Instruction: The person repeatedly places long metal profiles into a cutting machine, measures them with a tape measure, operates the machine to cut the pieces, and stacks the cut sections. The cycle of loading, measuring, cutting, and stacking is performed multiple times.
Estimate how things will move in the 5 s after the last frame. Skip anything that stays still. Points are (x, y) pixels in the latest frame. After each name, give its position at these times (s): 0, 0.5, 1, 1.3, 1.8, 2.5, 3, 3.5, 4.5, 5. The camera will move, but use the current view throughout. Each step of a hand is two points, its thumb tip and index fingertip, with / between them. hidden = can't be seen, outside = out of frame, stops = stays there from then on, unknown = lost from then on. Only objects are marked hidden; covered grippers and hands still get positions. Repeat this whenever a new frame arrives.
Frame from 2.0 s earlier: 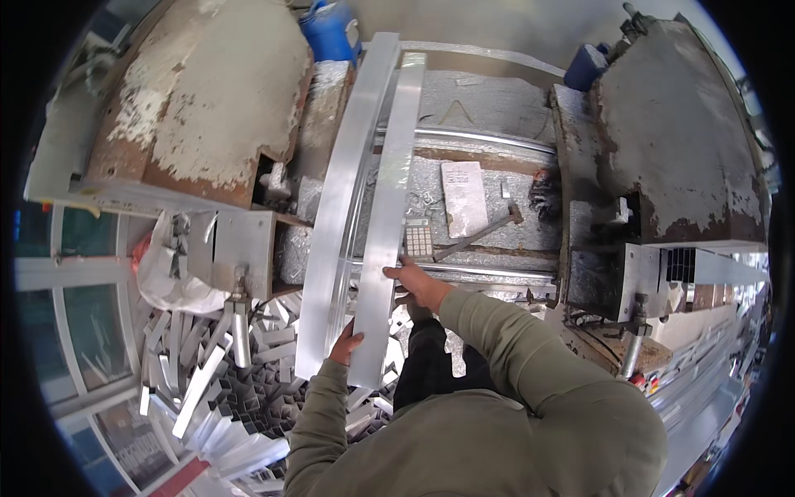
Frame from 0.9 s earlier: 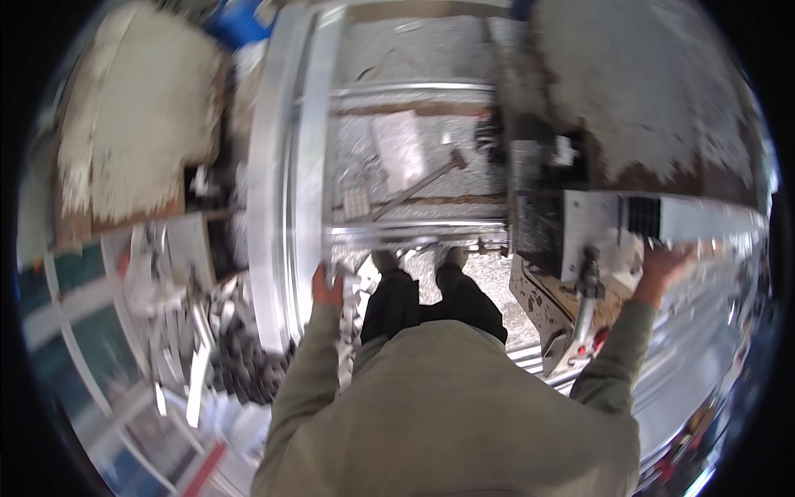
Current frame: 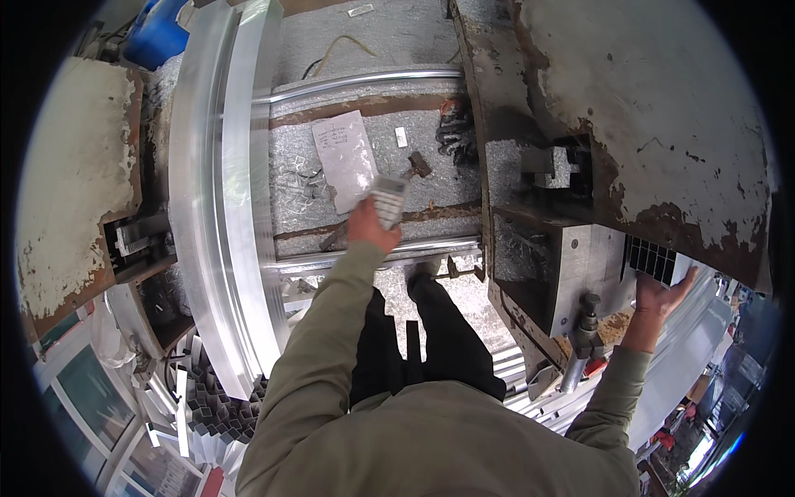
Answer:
small grid-patterned block: (389, 201) (421, 203) stops
long aluminum profile: (677, 267) (728, 279) (742, 327) (733, 406) (575, 354) (375, 321) (239, 383) (163, 426) (188, 349) (192, 341)
left hand: (394, 224)/(372, 194) (379, 259)/(359, 224) (315, 306)/(293, 277) (318, 310)/(305, 279) (305, 340)/(294, 311) (309, 358)/(288, 320) (209, 308)/(247, 275) (136, 341)/(146, 302) (133, 292)/(171, 281) (128, 283)/(157, 276)
right hand: (695, 263)/(681, 237) (688, 260)/(676, 237) (679, 264)/(660, 242) (660, 292)/(629, 255) (283, 347)/(307, 297) (336, 337)/(338, 291) (607, 260)/(566, 225) (571, 302)/(525, 242) (409, 289)/(367, 287) (389, 281)/(355, 290)

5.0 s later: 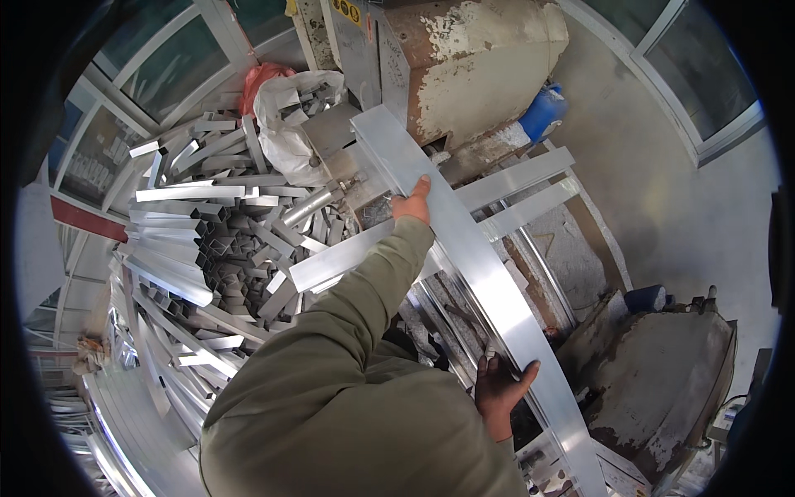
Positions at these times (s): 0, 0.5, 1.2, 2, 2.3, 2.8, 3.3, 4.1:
long aluminum profile: (491, 288) (485, 279) (485, 268) stops
left hand: (425, 176)/(411, 190) (424, 173)/(398, 184) (382, 194)/(401, 201) (439, 186)/(402, 192) (438, 185)/(402, 190) (436, 184)/(400, 189) (433, 184)/(398, 187) (405, 190)/(416, 198)
right hand: (540, 363)/(516, 352) (538, 361)/(509, 348) (541, 359)/(518, 345) (546, 357)/(517, 351) (545, 359)/(514, 350) (545, 356)/(513, 350) (541, 357)/(512, 346) (500, 342)/(539, 306)

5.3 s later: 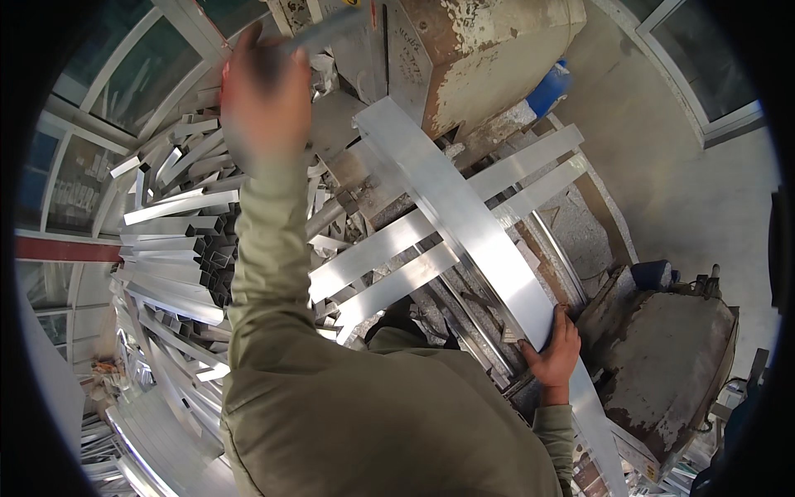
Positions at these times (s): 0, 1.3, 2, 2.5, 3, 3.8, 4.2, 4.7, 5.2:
long aluminum profile: (503, 267) (578, 373) (576, 383) (573, 378) (570, 375) (579, 363) (582, 357) (589, 359) (594, 357)
flat metal spacer block: hidden hidden (669, 471) (587, 458) (582, 442) stops
left hand: (304, 54)/(267, 25) (432, 230)/(427, 185) (511, 322)/(557, 305) (511, 320)/(559, 303) (511, 317)/(559, 301) (509, 297)/(558, 287) (508, 292)/(558, 278) (516, 292)/(554, 262) (517, 284)/(554, 260)
right hand: (524, 344)/(561, 306) (518, 343)/(556, 305) (659, 470)/(676, 467) (580, 467)/(594, 462) (577, 440)/(599, 436) (457, 482)/(454, 484) (464, 481)/(456, 479) (466, 476)/(459, 472) (484, 490)/(487, 494)

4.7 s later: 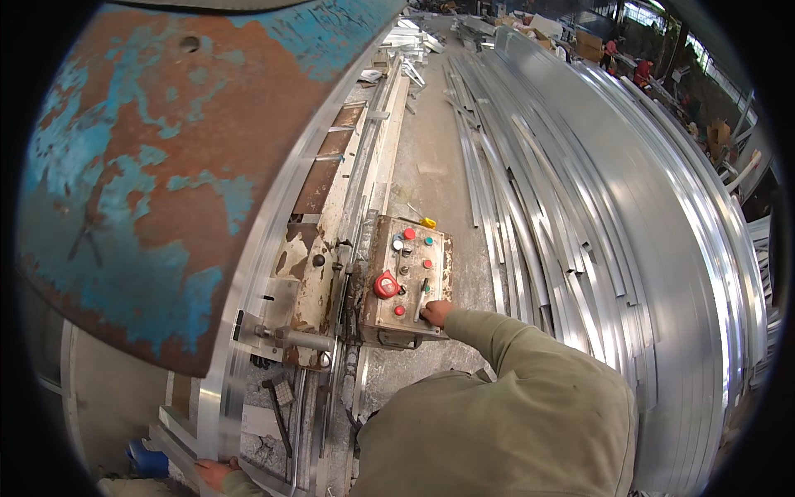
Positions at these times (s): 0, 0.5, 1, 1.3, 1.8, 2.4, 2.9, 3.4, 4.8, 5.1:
long aluminum profile: (226, 342) (225, 332) (231, 303) (227, 332) (223, 388) (217, 415) (216, 431) stops
right hand: (421, 311)/(428, 315) (425, 263)/(428, 249) (422, 263)/(423, 246) (423, 263)/(424, 243) (434, 251)/(432, 236) (429, 245)/(428, 236) (424, 238)/(422, 233) (421, 241)/(419, 237) (419, 250)/(417, 247) (418, 253)/(417, 250)

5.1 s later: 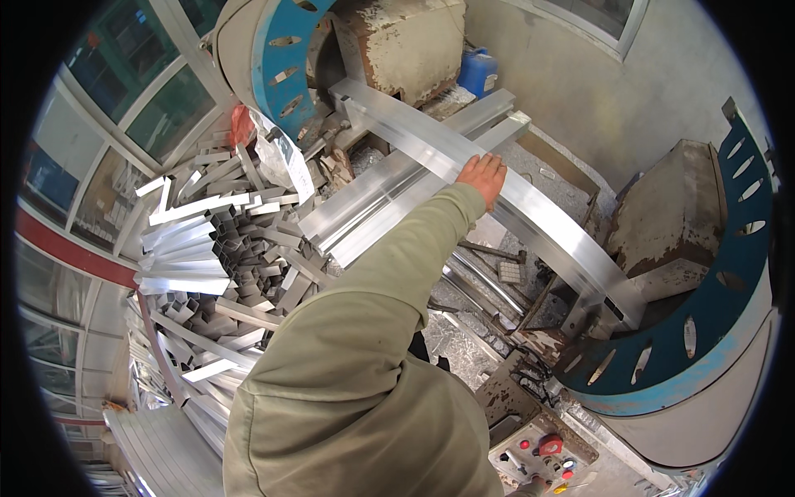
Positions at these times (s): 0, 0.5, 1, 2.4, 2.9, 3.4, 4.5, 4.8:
long aluminum profile: (522, 205) (525, 202) (528, 205) (544, 222) (536, 216) (513, 200) (453, 154) (455, 157)
flat metal spacer block: (614, 309) (614, 309) hidden (610, 305) (599, 314) (736, 272) hidden hidden
left hand: (488, 202)/(502, 165) (494, 204)/(508, 165) (491, 180)/(498, 158) (484, 204)/(501, 164) (484, 204)/(502, 164) (487, 187)/(494, 168) (486, 185)/(492, 156) (347, 110)/(340, 95)
right hand: (542, 463)/(545, 461) (533, 457)/(536, 456) (508, 451)/(501, 450) (598, 316)/(612, 304) (597, 328)/(602, 325) (732, 306)/(732, 304) (516, 202)/(528, 181) (510, 201)/(528, 182)

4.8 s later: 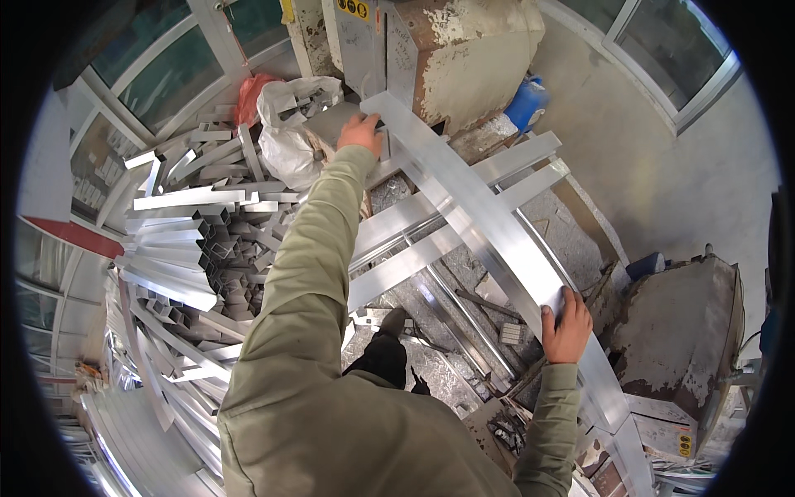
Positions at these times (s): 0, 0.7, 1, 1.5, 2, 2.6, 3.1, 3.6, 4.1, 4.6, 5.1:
long aluminum profile: (499, 236) (505, 253) (499, 245) (488, 239) (455, 268) (455, 249) (493, 243) (527, 278) (540, 290) (514, 261) (514, 261)
flat metal spacer block: (380, 134) (353, 42) hidden hidden hidden hidden hidden hidden hidden hidden hidden
red tape measure: outside outside outside outside outside outside outside outside outside outside (499, 418)
left hand: (379, 136)/(374, 114) (377, 34)/(349, 34) (495, 254)/(477, 265) (497, 265)/(501, 253) (432, 228)/(473, 212) (424, 257)/(466, 252) (458, 234)/(478, 237) (478, 221)/(481, 218) (469, 203)/(458, 217) (464, 289)/(458, 276) (487, 417)/(491, 408)
right hand: (546, 309)/(569, 289) (546, 311)/(570, 291) (545, 311)/(569, 290) (556, 338)/(585, 300) (534, 419)/(563, 343) (503, 426)/(492, 381) (557, 370)/(557, 336) (561, 309)/(576, 289) (519, 493)/(522, 496) outside (485, 421)/(506, 395)

